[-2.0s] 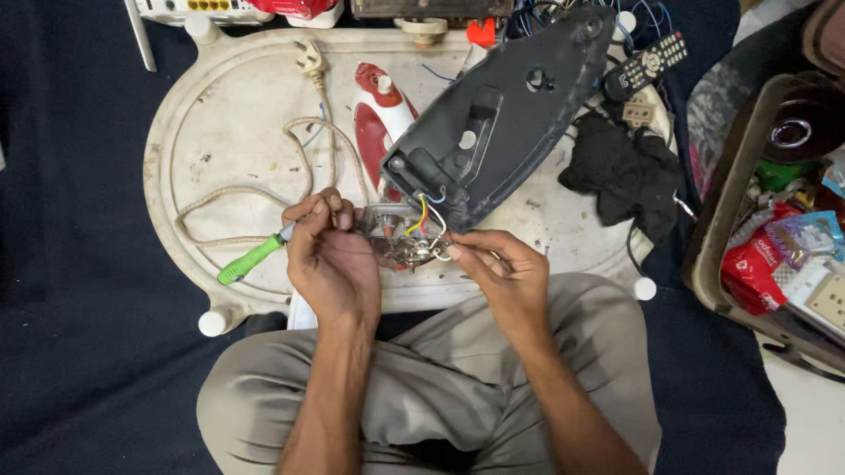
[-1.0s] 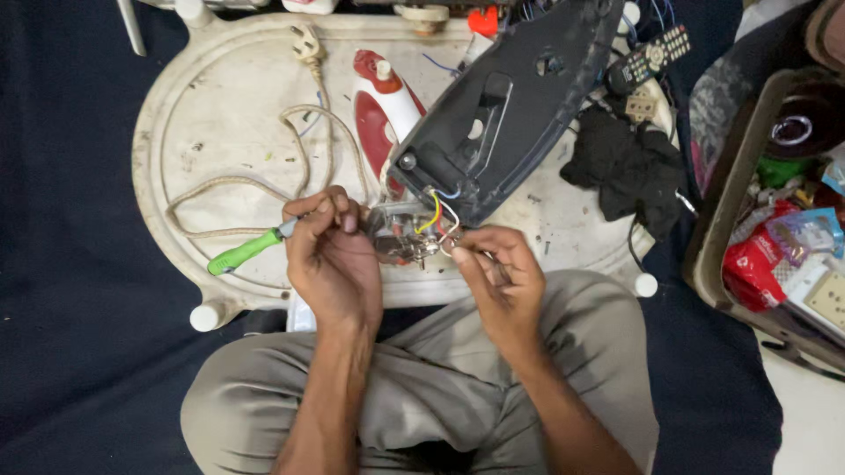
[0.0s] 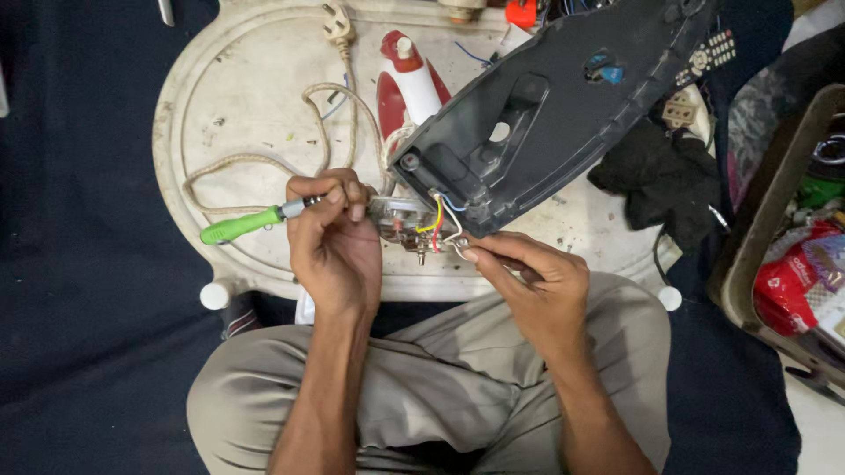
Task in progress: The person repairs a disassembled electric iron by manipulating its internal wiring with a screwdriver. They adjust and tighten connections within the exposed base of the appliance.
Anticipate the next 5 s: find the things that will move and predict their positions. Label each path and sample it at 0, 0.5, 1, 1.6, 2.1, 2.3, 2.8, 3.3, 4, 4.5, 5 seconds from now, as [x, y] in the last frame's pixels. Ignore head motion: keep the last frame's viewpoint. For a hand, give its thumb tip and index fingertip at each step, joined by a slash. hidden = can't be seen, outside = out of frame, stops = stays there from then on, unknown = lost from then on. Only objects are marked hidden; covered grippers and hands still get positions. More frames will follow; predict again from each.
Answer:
green-handled screwdriver: [267, 218] [274, 215] [280, 212] [281, 214] [289, 214] [287, 212] [284, 216] [286, 213] [288, 214] [287, 231] [269, 271]
dark grey iron base with wiring: [539, 116] [546, 119] [544, 117] [541, 118] [543, 118] [547, 116] [544, 114] [557, 118] [560, 122] [575, 142] [536, 162]
left hand: [332, 202]/[324, 196] [336, 206]/[330, 201] [340, 203]/[333, 200] [338, 207]/[336, 203] [347, 211]/[344, 205] [349, 212]/[347, 206] [348, 215]/[345, 206] [354, 214]/[351, 205] [358, 218]/[352, 207] [381, 223]/[373, 213] [365, 255]/[350, 243]
right hand: [477, 256]/[479, 237] [480, 256]/[486, 241] [476, 256]/[486, 236] [480, 262]/[486, 246] [479, 262]/[493, 250] [478, 261]/[494, 247] [481, 257]/[493, 242] [495, 260]/[495, 241] [497, 254]/[502, 248] [495, 262]/[502, 257] [465, 281]/[473, 279]

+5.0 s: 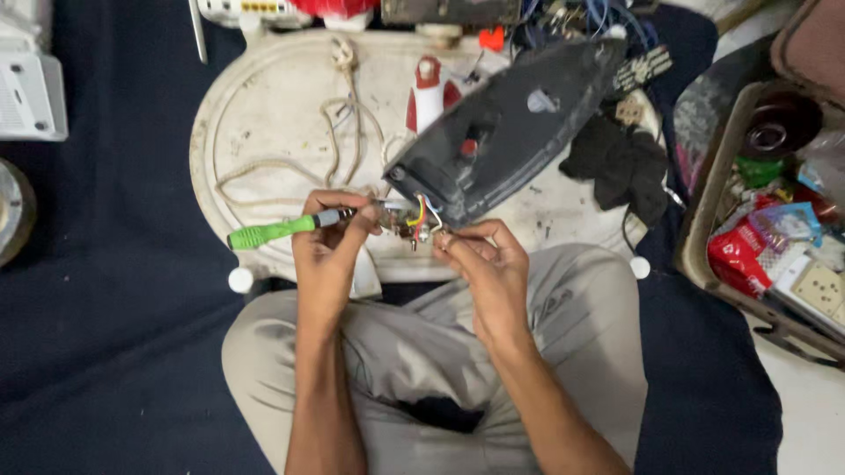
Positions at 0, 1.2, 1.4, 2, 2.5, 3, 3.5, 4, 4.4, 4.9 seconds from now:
green-handled screwdriver: [296, 224] [255, 259] [322, 277] [358, 269] [372, 276] [367, 279] [379, 284] [393, 283] [415, 293] [399, 285]
dark grey iron base with wiring: [499, 135] [488, 134] [484, 130] [494, 134] [493, 124] [490, 126] stops
left hand: [370, 213]/[358, 203] [335, 221]/[321, 213] [405, 275]/[404, 257] [407, 236]/[407, 217] [411, 234]/[408, 212] [406, 235]/[403, 212] [410, 232]/[408, 212] [408, 235]/[411, 208] [415, 251]/[419, 217] [404, 250]/[415, 217]
right hand: [451, 237]/[457, 236] [437, 237]/[438, 213] [432, 235]/[434, 217] [437, 235]/[437, 212] [434, 232]/[435, 213] [432, 227]/[435, 214] [430, 228]/[433, 217] [431, 228]/[433, 214] [437, 231]/[435, 203] [430, 230]/[432, 217]

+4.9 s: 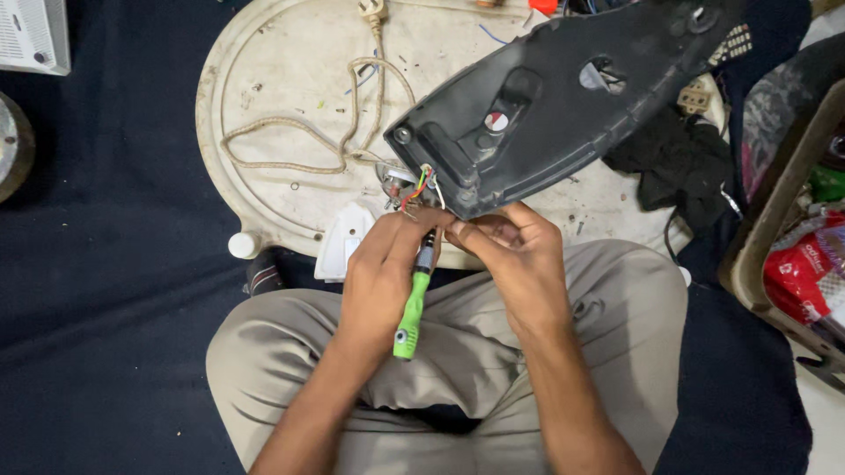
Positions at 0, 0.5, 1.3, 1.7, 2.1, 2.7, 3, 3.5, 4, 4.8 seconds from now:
green-handled screwdriver: [417, 293] [418, 297] [398, 288] [337, 266] [333, 306] [337, 241] [361, 161] [396, 173] stops
dark grey iron base with wiring: [544, 111] [553, 109] [559, 127] [551, 127] [545, 123] [528, 110] [526, 99] [530, 84] stops
left hand: [426, 251]/[443, 215] [425, 252]/[448, 209] [430, 253]/[452, 209] [403, 233]/[401, 209] [376, 282]/[370, 266] [403, 244]/[370, 214] [407, 189]/[392, 167] [419, 196]/[405, 162] [425, 195]/[412, 155] [421, 201]/[411, 167]
right hand: [458, 227]/[461, 211] [465, 225]/[465, 206] [484, 221]/[472, 212] [476, 223]/[467, 212] [475, 223]/[464, 210] [466, 215]/[454, 212] [468, 208]/[455, 199] [467, 200]/[455, 188] [467, 201]/[456, 188] [462, 206]/[455, 194]

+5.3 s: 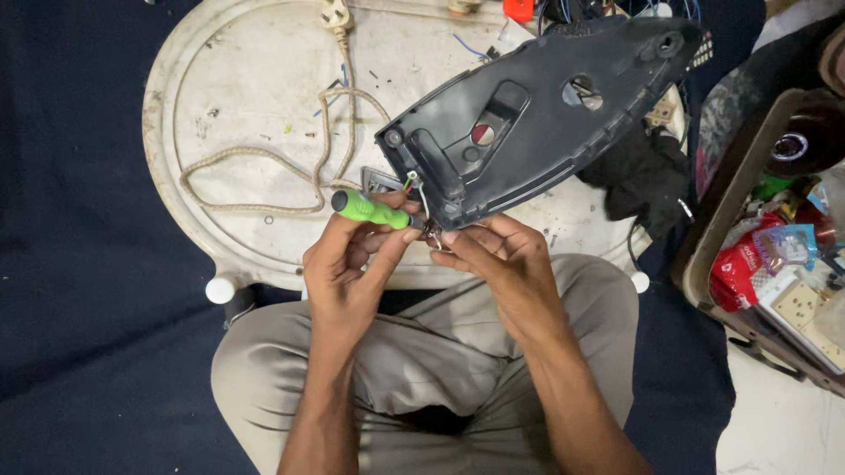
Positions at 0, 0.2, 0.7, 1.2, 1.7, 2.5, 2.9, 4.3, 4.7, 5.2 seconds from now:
green-handled screwdriver: [378, 212] [375, 212] [376, 219] [370, 224] [358, 233] [364, 209] [425, 210] [345, 207] [356, 216] [370, 227]
dark grey iron base with wiring: [526, 124] [528, 123] [526, 125] [536, 125] [554, 155] [575, 157] [569, 150] [520, 115] [518, 112] [540, 122]
left hand: [409, 233]/[397, 207] [408, 233]/[395, 197] [408, 237]/[397, 201] [402, 238]/[390, 210] [396, 253]/[381, 224] [401, 241]/[388, 213] [440, 246]/[421, 215] [382, 237]/[377, 205] [392, 243]/[395, 224] [407, 234]/[402, 218]
right hand: [454, 235]/[445, 227] [454, 234]/[448, 225] [455, 233]/[447, 225] [456, 234]/[457, 221] [457, 252]/[462, 228] [467, 240]/[473, 218] [464, 239]/[472, 213] [433, 228]/[441, 199] [431, 241]/[442, 214] [437, 236]/[444, 208]

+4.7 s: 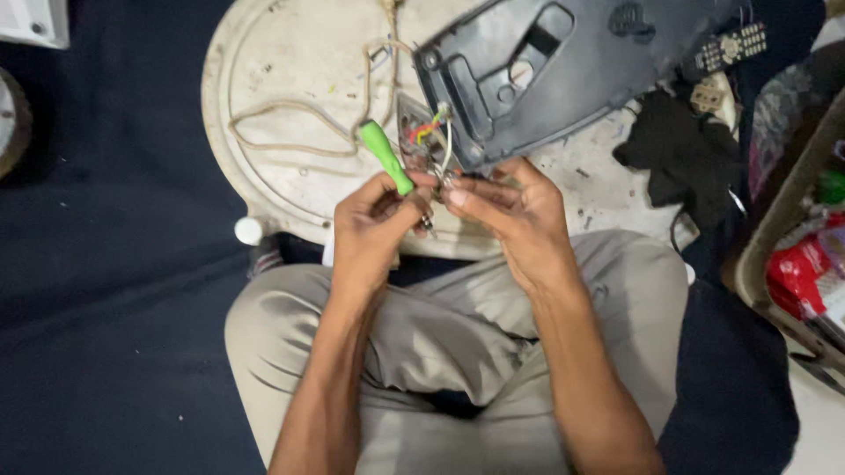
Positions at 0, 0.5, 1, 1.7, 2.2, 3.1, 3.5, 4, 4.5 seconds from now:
green-handled screwdriver: [392, 168] [405, 175] [428, 212] [418, 203] [440, 225] [457, 238] [454, 245] [447, 234] [469, 243]
dark grey iron base with wiring: [557, 66] [579, 74] [569, 90] [566, 82] [559, 78] [551, 80] [557, 87] [546, 77] [541, 75]
left hand: [424, 195]/[428, 180] [440, 184]/[436, 169] [435, 210]/[445, 176] [440, 195]/[441, 173] [430, 224]/[448, 178] [435, 225]/[456, 188] [432, 236]/[453, 205] [437, 230]/[453, 190] [446, 220]/[458, 185]

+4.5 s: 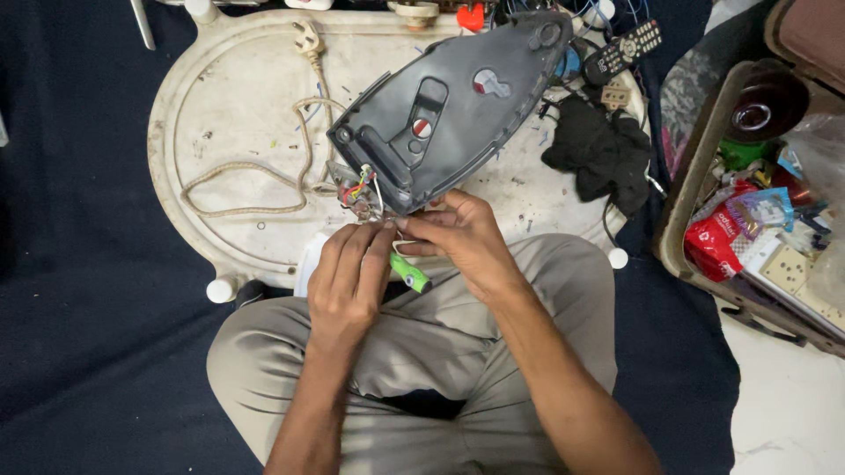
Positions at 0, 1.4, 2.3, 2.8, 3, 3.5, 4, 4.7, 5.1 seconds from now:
green-handled screwdriver: [405, 269] [387, 248] [378, 218] [372, 218] [371, 215] [384, 233] [389, 247] [356, 232] [343, 236]
dark grey iron base with wiring: [444, 113] [443, 129] [447, 130] [447, 129] [448, 129] [447, 125] [447, 131] [455, 143] [448, 133]
right hand: [410, 222]/[405, 201] [409, 229]/[406, 209] [410, 229]/[407, 212] [404, 238]/[404, 214] [405, 237]/[402, 212] [406, 234]/[405, 216] [407, 234]/[405, 213] [414, 233]/[410, 220] [407, 228]/[406, 214]

